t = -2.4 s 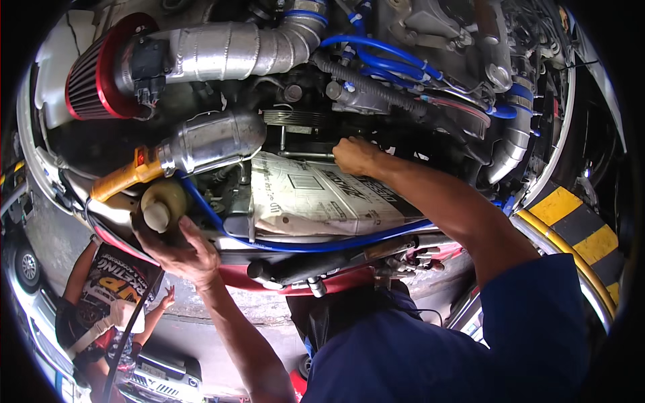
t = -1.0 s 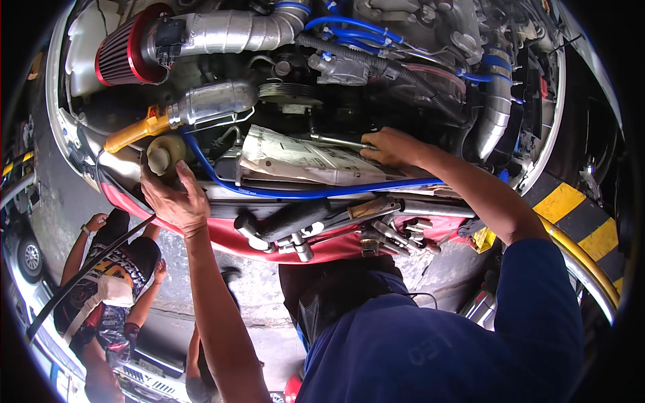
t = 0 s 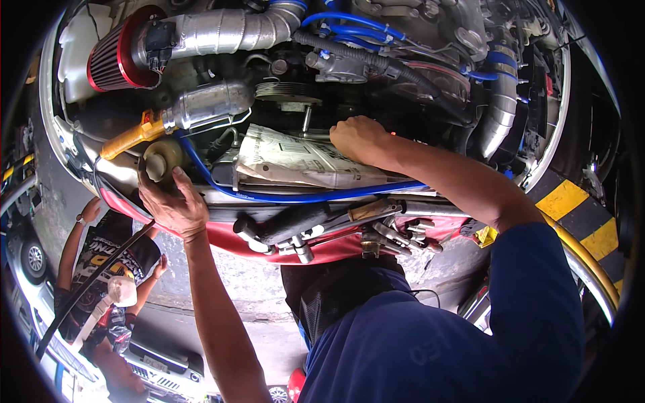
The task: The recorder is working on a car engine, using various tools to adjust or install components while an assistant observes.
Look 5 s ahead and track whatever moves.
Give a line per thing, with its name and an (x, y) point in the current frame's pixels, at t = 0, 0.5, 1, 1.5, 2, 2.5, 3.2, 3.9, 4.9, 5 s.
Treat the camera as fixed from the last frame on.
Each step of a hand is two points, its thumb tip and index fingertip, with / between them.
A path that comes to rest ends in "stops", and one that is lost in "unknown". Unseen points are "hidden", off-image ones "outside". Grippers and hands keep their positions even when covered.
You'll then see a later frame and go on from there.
chrome ratchet wrench with socket: (324, 136) (337, 133) (338, 143) (334, 143) (342, 142) (307, 132) (302, 129) (308, 133) (312, 137) (313, 142)
right hand: (345, 142)/(346, 138) (353, 138)/(360, 130) (356, 145)/(365, 143) (351, 149)/(357, 147) (358, 145)/(364, 139) (314, 138)/(328, 141) (310, 138)/(324, 137) (323, 141)/(332, 139) (339, 145)/(343, 143) (336, 145)/(342, 143)

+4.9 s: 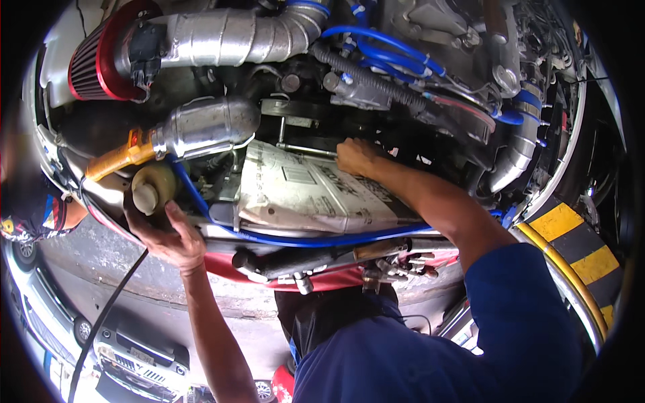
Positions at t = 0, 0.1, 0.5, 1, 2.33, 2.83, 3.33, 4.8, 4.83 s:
chrome ratchet wrench with socket: (314, 151) (315, 157) (313, 151) (315, 149) (316, 150) (297, 148) (324, 155) (338, 150) (342, 150)
right hand: (342, 162)/(346, 159) (340, 162)/(345, 159) (336, 158)/(343, 156) (337, 158)/(345, 153) (333, 157)/(337, 149) (287, 154)/(273, 142) (321, 160)/(307, 141) (342, 154)/(339, 135) (347, 156)/(344, 140)

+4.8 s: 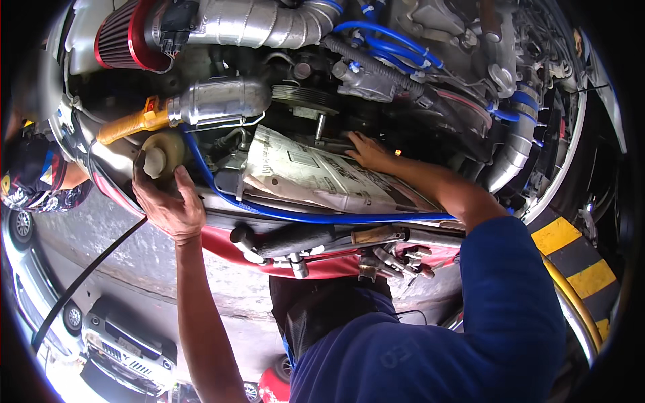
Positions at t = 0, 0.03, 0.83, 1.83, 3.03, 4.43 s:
chrome ratchet wrench with socket: (343, 146) (346, 147) (338, 155) (303, 139) (293, 133) (318, 142)
left hand: (179, 162)/(141, 152) (180, 162)/(142, 152) (172, 174)/(137, 165) (182, 163)/(140, 154) stops
right hand: (346, 150)/(344, 132) (350, 153)/(348, 137) (353, 158)/(357, 153) (293, 144)/(285, 128) (287, 142)/(281, 121) (335, 151)/(343, 148)

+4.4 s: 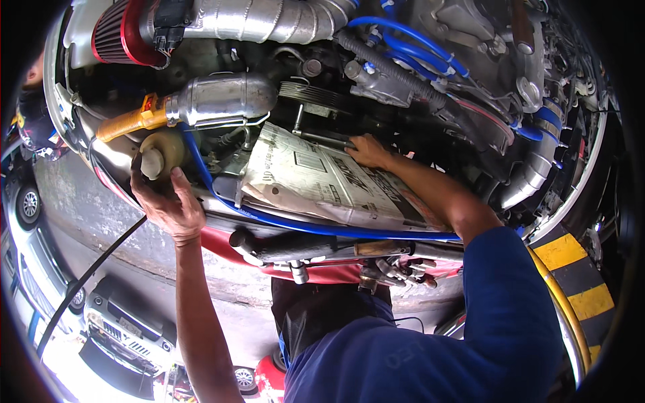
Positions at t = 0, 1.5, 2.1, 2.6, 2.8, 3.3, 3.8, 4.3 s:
chrome ratchet wrench with socket: (328, 140) (327, 142) (329, 139) (328, 139) (321, 137) (306, 134) (313, 127) (334, 128)
right hand: (345, 150)/(353, 147) (346, 151)/(353, 148) (345, 150)/(351, 146) (340, 149)/(346, 143) (316, 142)/(315, 124) (302, 145)/(289, 132) (297, 139)/(294, 130) (299, 130)/(297, 121)

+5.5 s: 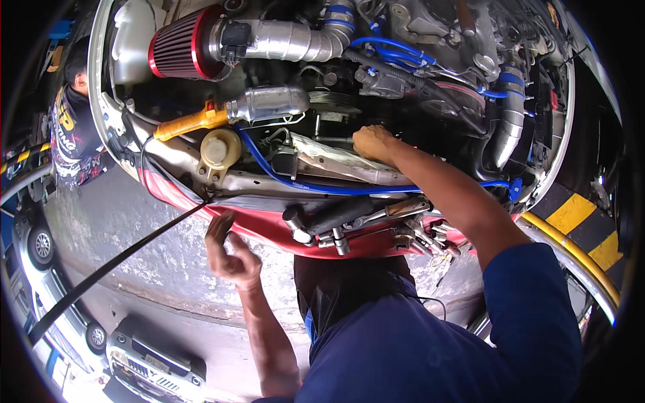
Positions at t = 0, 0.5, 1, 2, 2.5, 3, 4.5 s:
left hand: (222, 228)/(219, 211) (181, 151)/(181, 149) (176, 155)/(184, 151) (180, 154)/(184, 154) (176, 151)/(182, 149) (176, 152)/(183, 153) (178, 153)/(180, 148)

